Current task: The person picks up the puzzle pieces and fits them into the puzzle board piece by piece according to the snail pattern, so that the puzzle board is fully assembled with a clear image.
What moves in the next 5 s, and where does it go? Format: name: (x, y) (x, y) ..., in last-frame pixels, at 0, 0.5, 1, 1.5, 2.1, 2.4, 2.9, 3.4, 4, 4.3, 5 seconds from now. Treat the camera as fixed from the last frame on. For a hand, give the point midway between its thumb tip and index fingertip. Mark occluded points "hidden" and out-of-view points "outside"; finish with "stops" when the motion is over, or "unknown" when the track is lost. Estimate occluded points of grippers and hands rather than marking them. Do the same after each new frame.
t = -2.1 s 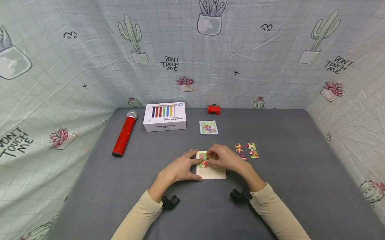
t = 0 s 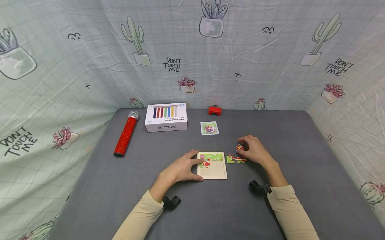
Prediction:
red and yellow center puzzle piece: (239, 148) (240, 148) (240, 148) (241, 147) (238, 146) (235, 147) (228, 150) (220, 155) (214, 161) (212, 163) (211, 163)
right hand: (237, 146) (240, 149) (240, 150) (240, 150) (239, 146) (236, 146) (228, 149) (221, 154) (213, 160) (212, 162) (210, 164)

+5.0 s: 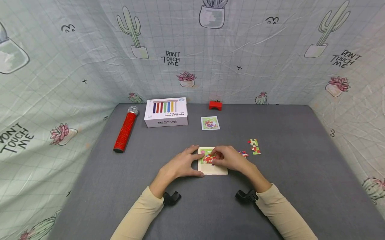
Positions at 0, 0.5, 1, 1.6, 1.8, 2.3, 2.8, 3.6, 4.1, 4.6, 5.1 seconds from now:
right hand: (210, 160) (209, 161) (210, 161) (211, 159) (213, 157) (218, 154) (225, 149) (241, 140) (248, 140) (254, 139) (254, 141)

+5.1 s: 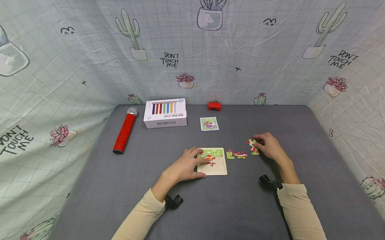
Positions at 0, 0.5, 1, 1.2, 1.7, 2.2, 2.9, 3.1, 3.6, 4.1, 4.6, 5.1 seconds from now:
green, red and white edge puzzle piece: (252, 142) (252, 142) (252, 140) (250, 140) (245, 141) (238, 145) (224, 154) (221, 156) (218, 159) stops
right hand: (253, 142) (254, 142) (256, 140) (254, 138) (248, 140) (240, 145) (226, 153) (224, 155) (220, 158) (217, 160) stops

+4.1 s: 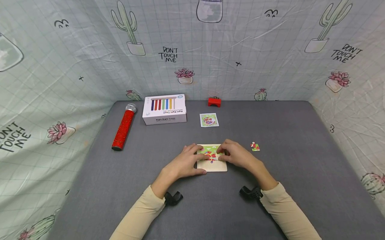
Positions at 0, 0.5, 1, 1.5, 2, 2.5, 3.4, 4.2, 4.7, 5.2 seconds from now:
green corner puzzle piece: (230, 152) (230, 152) (230, 152) (230, 152) (230, 152) (231, 151) (231, 151) (224, 151) (217, 154) (211, 159)
right hand: (217, 157) (216, 157) (216, 158) (221, 154) (227, 151) (228, 150) (228, 152) (223, 149) (216, 153) (211, 156)

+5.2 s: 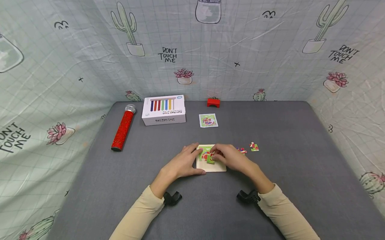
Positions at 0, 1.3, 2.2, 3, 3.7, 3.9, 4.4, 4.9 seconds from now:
green corner puzzle piece: (211, 159) (204, 164) stops
right hand: (210, 156) (202, 161) (201, 165) (201, 164) (214, 158) (219, 156) (231, 153) (239, 151)

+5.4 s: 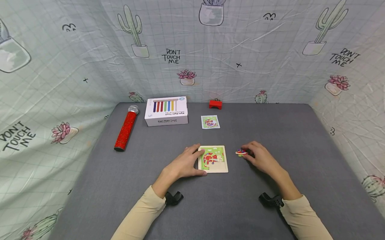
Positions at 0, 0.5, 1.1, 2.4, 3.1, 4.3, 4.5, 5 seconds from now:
purple and red striped puzzle piece: (241, 153) (242, 153) (241, 153) (224, 155) (215, 161) (212, 164) stops
right hand: (241, 152) (242, 153) (242, 152) (224, 155) (216, 162) (212, 166) stops

